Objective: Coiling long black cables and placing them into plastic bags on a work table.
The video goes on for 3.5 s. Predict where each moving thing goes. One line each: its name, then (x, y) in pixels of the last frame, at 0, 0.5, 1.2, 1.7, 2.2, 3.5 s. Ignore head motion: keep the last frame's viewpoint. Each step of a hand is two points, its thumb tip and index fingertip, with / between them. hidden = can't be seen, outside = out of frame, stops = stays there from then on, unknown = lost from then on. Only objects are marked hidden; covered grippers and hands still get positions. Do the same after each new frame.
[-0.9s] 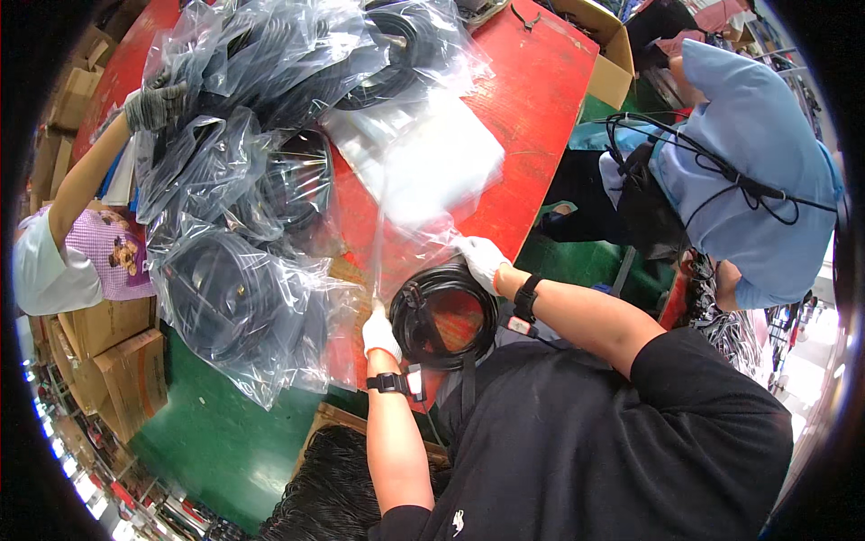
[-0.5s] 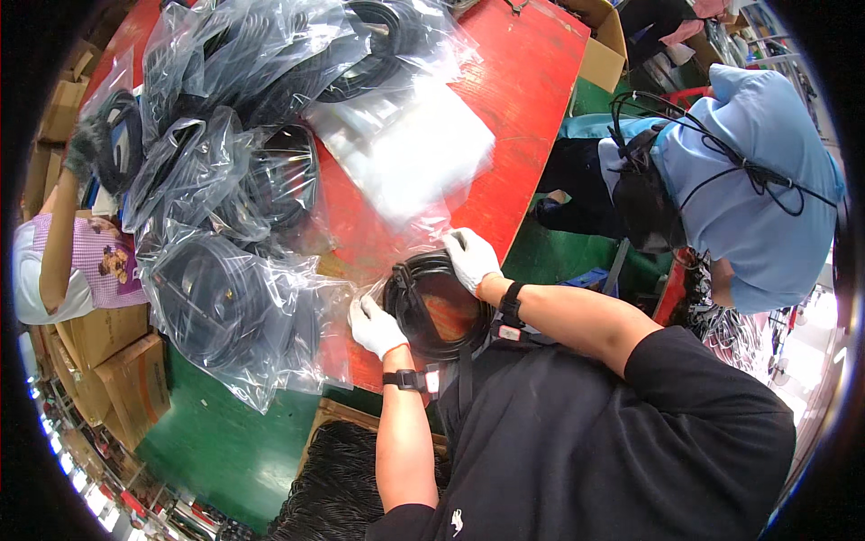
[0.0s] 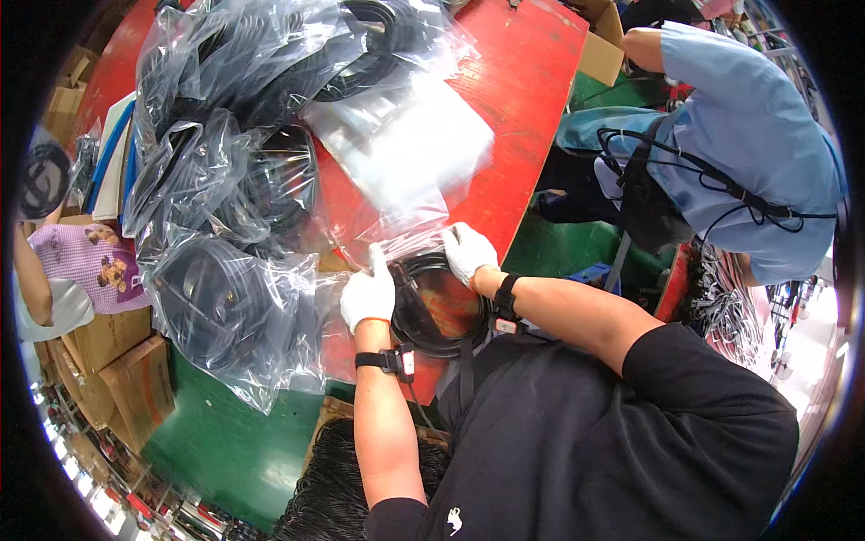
clear plastic bag: (389, 223) (396, 240) (396, 243) (395, 248) (404, 251) (446, 270)
left hand: (376, 247)/(373, 282) (368, 293)/(369, 298) (379, 305)/(381, 310) (386, 320)/(393, 320) (396, 327)/(402, 332) (402, 338)/(412, 346)
right hand: (446, 230)/(451, 235) (456, 232)/(454, 228) (466, 240)/(460, 232) (465, 239)/(460, 232) (471, 245)/(483, 246) (510, 298)/(510, 296)

